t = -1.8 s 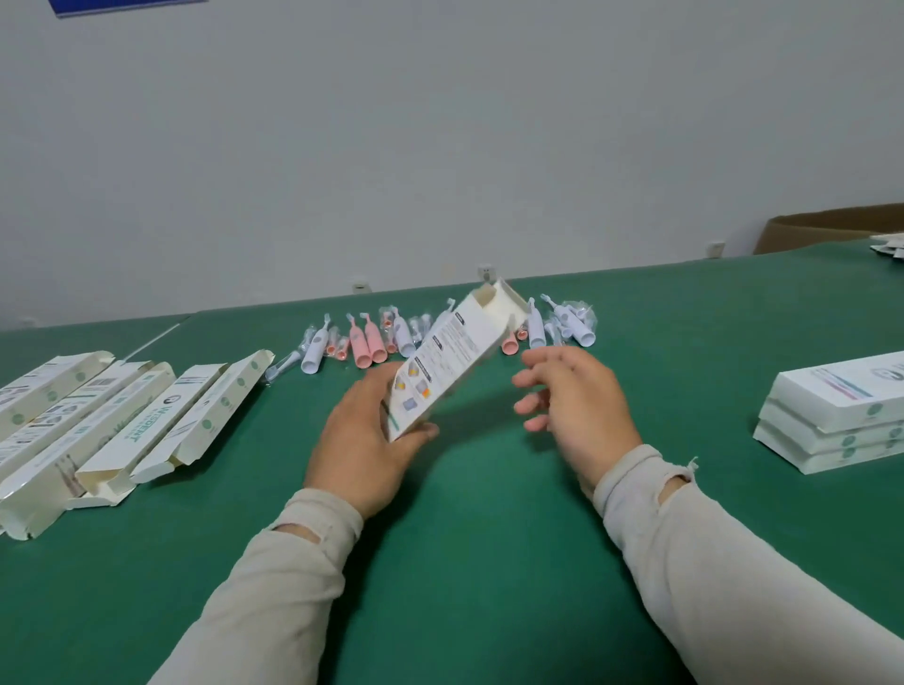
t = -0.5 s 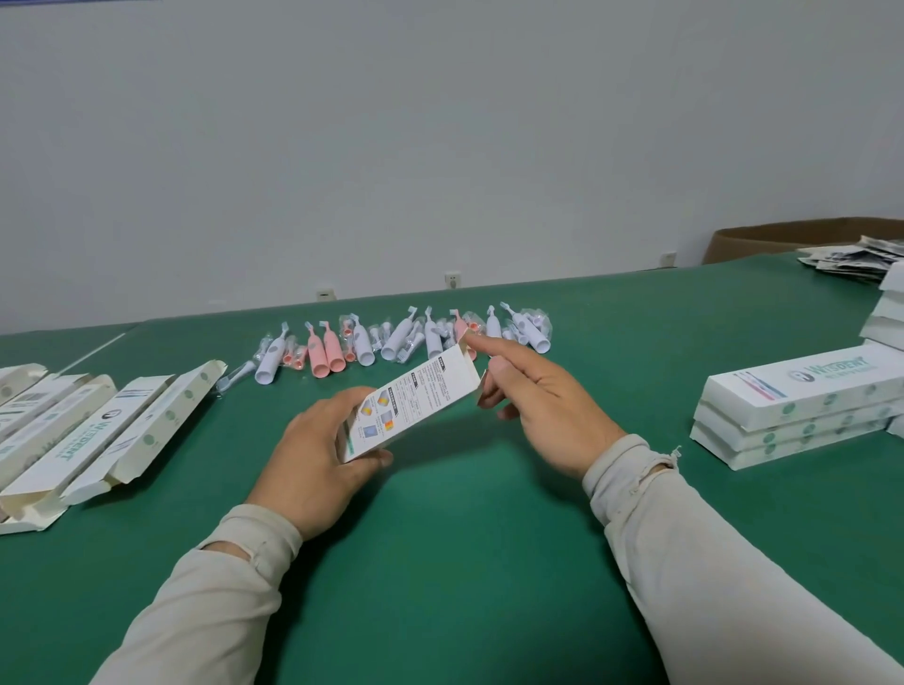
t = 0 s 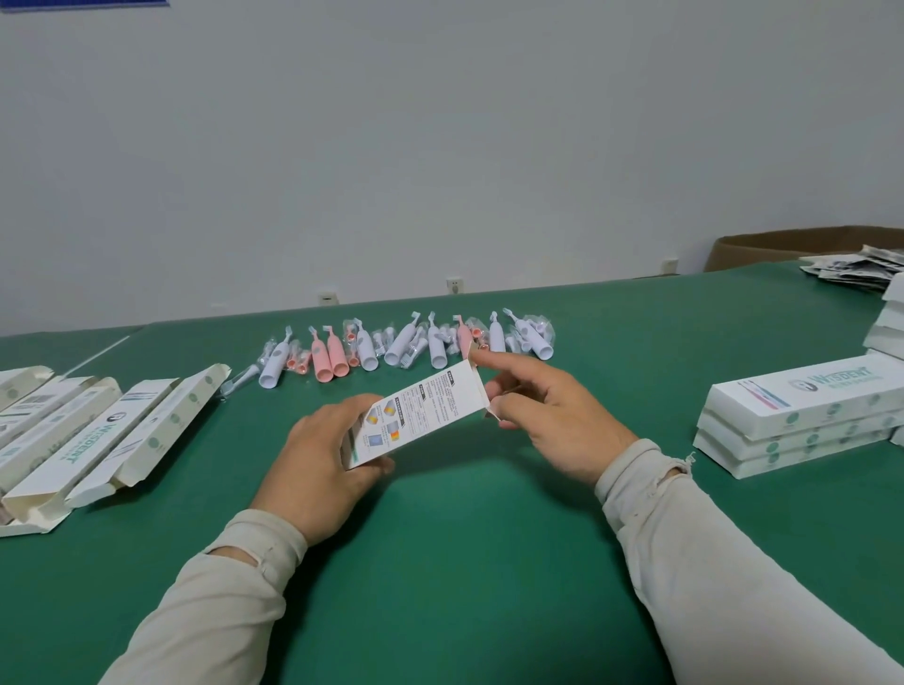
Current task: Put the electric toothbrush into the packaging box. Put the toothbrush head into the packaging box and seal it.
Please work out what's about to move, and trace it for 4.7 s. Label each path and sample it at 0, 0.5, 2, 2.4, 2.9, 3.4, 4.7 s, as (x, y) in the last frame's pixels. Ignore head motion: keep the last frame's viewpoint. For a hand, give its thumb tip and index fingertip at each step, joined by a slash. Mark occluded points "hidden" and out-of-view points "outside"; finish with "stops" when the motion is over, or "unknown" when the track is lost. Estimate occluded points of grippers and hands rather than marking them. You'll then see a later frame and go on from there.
white Wisdent toothbrush box: (417, 411) (398, 354) (365, 371) (406, 409) (401, 412) (406, 415) (411, 413)
lavender electric toothbrush: (531, 336) (531, 336) (507, 404) (564, 339) (547, 360) (502, 394) (481, 407)
left hand: (389, 464)/(390, 403) (355, 415)/(346, 366) (357, 434)/(323, 393) (365, 456)/(354, 399) (371, 457)/(361, 406) (378, 456)/(369, 404) (387, 459)/(356, 395)
right hand: (492, 397)/(465, 354) (559, 303)/(555, 287) (499, 405)/(519, 424) (558, 339)/(562, 332) (540, 374)/(539, 349) (513, 409)/(497, 378) (474, 418)/(456, 406)

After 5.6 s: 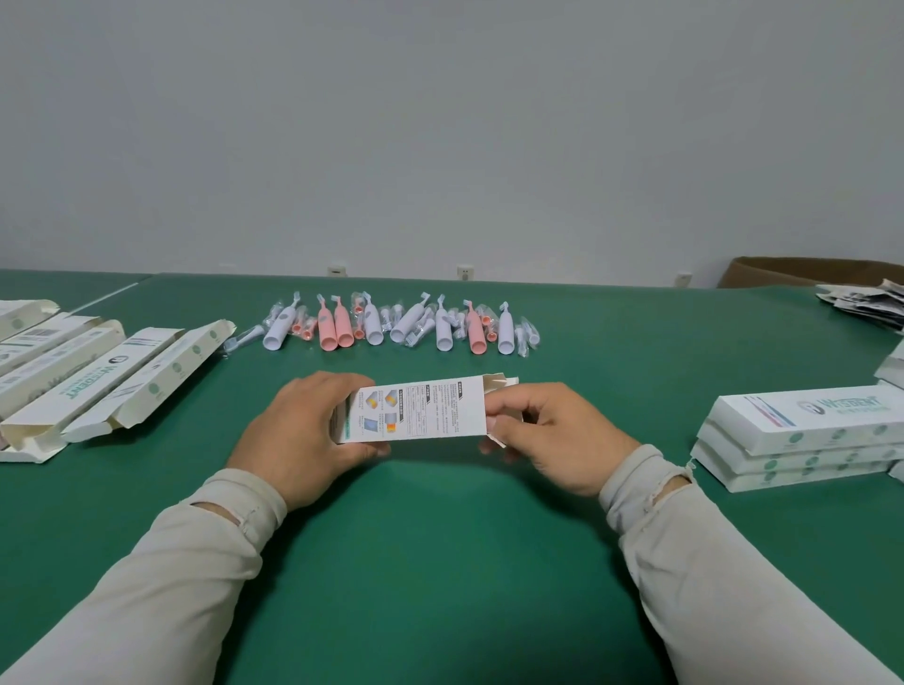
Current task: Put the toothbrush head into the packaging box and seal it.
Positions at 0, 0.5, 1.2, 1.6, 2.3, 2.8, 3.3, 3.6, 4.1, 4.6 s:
white Wisdent toothbrush box: (417, 410) (404, 383) (408, 383) (411, 384) (420, 392) (416, 390) (416, 388) (416, 388) (424, 400) (426, 400)
plastic-wrapped toothbrush head: (525, 428) (525, 428) (501, 427) (539, 344) hidden hidden hidden hidden hidden hidden
plastic-wrapped toothbrush head: (563, 440) (563, 440) (563, 440) (563, 440) (553, 429) (546, 421) (533, 342) (516, 375) (501, 382) hidden
left hand: (387, 448)/(376, 388) (368, 422)/(354, 376) (372, 421)/(357, 376) (373, 422)/(358, 375) (385, 429)/(375, 380) (380, 427)/(365, 379) (379, 425)/(364, 377) (379, 425)/(363, 375) (388, 434)/(377, 380) (389, 434)/(380, 379)
right hand: (483, 419)/(457, 423) (546, 387)/(549, 400) (500, 427)/(500, 407) (551, 329)/(563, 314) (507, 334)/(460, 340) (536, 427)/(544, 416) (527, 354)/(537, 330) (520, 378)/(501, 363) (510, 369)/(513, 369) (511, 373)/(503, 366)

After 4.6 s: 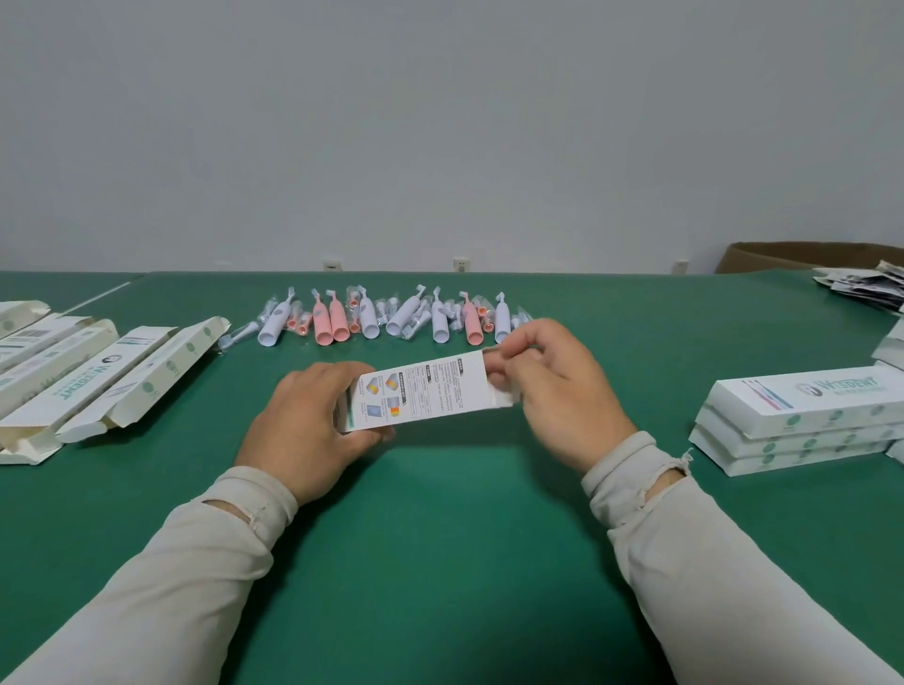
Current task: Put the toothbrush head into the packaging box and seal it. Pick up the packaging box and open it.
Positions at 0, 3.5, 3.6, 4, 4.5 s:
white Wisdent toothbrush box: (421, 391) (721, 477) stops
right hand: (507, 362)/(498, 356) (742, 358)/(741, 375) (725, 363)/(726, 378) (427, 399)/(421, 413) (412, 415)/(411, 427)

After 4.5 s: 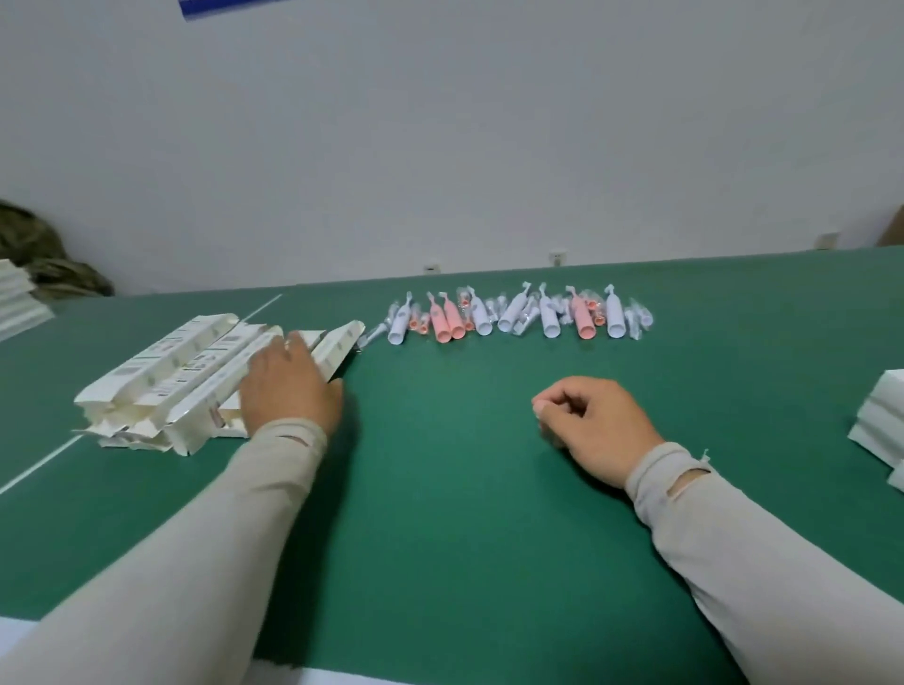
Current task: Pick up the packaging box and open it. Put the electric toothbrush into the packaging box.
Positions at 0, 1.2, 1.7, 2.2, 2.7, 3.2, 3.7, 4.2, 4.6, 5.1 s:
white Wisdent toothbrush box: (318, 360) (468, 354) (466, 347) (469, 348) (472, 359) (466, 365) (467, 358) (525, 307) (549, 359) (554, 355)
left hand: (335, 378)/(292, 344) (472, 312)/(504, 336) (476, 314)/(516, 343) (498, 321)/(520, 333) (499, 329)/(524, 357) (480, 324)/(512, 354) (483, 317)/(504, 339) (535, 374)/(495, 342) (519, 403)/(485, 361) (535, 383)/(498, 370)
right hand: (536, 406)/(536, 416) (516, 399)/(525, 401) (497, 401)/(513, 404) (516, 396)/(521, 396) (512, 399)/(525, 408) (515, 413)/(514, 395) (525, 391)/(519, 391) (573, 362)/(569, 359) (624, 345)/(623, 337) (619, 354)/(622, 341)

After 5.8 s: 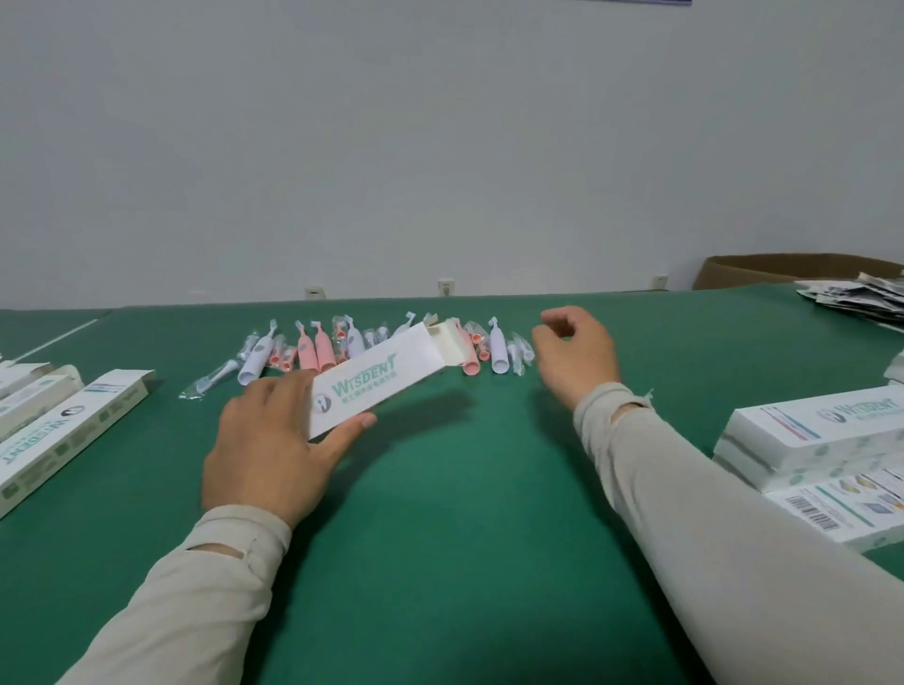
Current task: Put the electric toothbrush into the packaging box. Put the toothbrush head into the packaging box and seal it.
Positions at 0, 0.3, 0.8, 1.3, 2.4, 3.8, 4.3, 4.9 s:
white Wisdent toothbrush box: (384, 376) (380, 374) (387, 376) (397, 389) (410, 409) (407, 408) (415, 409) (415, 408)
lavender electric toothbrush: (497, 347) (495, 347) (514, 340) (492, 445) (585, 364) (505, 398) (502, 409) (498, 407)
left hand: (366, 414)/(315, 397) (366, 407)/(318, 381) (373, 411)/(325, 382) (366, 443)/(329, 393) (370, 457)/(356, 394) (372, 455)/(352, 398) (382, 458)/(362, 397) (383, 457)/(362, 397)
right hand: (538, 327)/(534, 312) (503, 341)/(487, 333) (524, 360)/(532, 346) (496, 455)/(524, 452) (542, 365)/(534, 373) (528, 391)/(520, 377) (528, 400)/(510, 398) (517, 419)/(502, 404)

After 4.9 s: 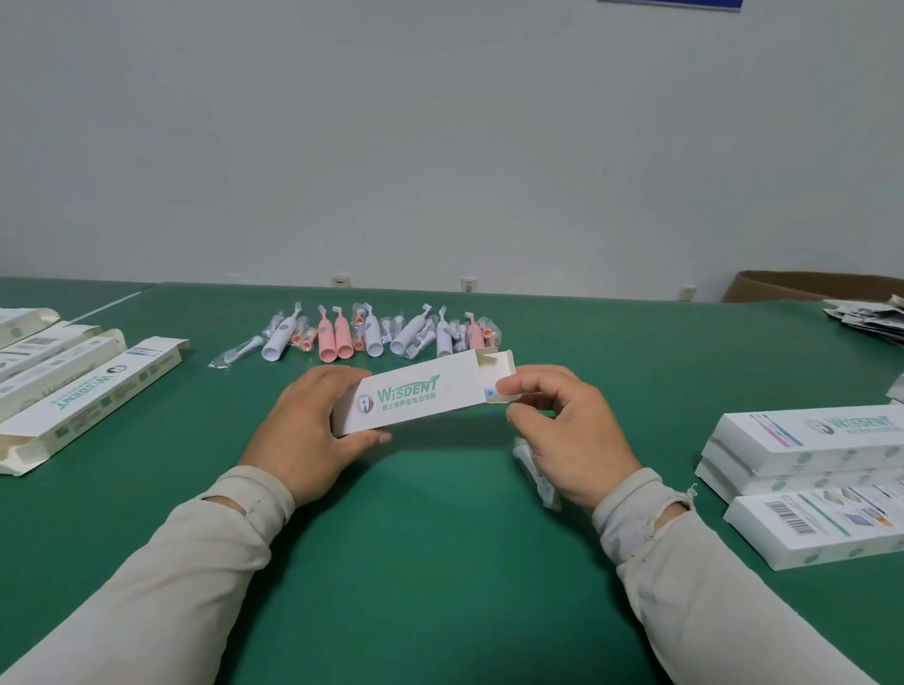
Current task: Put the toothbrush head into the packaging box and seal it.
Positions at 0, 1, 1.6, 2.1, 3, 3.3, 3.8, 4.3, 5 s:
white Wisdent toothbrush box: (418, 390) (423, 398) (427, 413) (423, 413) (410, 390) (410, 390) (419, 397) (433, 410) (424, 400)
plastic-wrapped toothbrush head: (535, 473) (535, 473) (535, 473) (534, 440) (532, 388) (512, 387) (517, 395) (507, 404) hidden
left hand: (385, 432)/(370, 376) (385, 435)/(379, 378) (388, 445)/(383, 382) (396, 445)/(384, 391) (376, 418)/(360, 370) (374, 417)/(355, 367) (384, 427)/(370, 376) (395, 438)/(389, 382) (392, 433)/(377, 381)
right hand: (511, 406)/(496, 389) (499, 405)/(489, 393) (493, 423)/(484, 432) (490, 430)/(467, 436) (539, 403)/(556, 420) (527, 398)/(523, 408) (535, 390)/(531, 400) (509, 396)/(510, 399) (586, 388)/(581, 388)

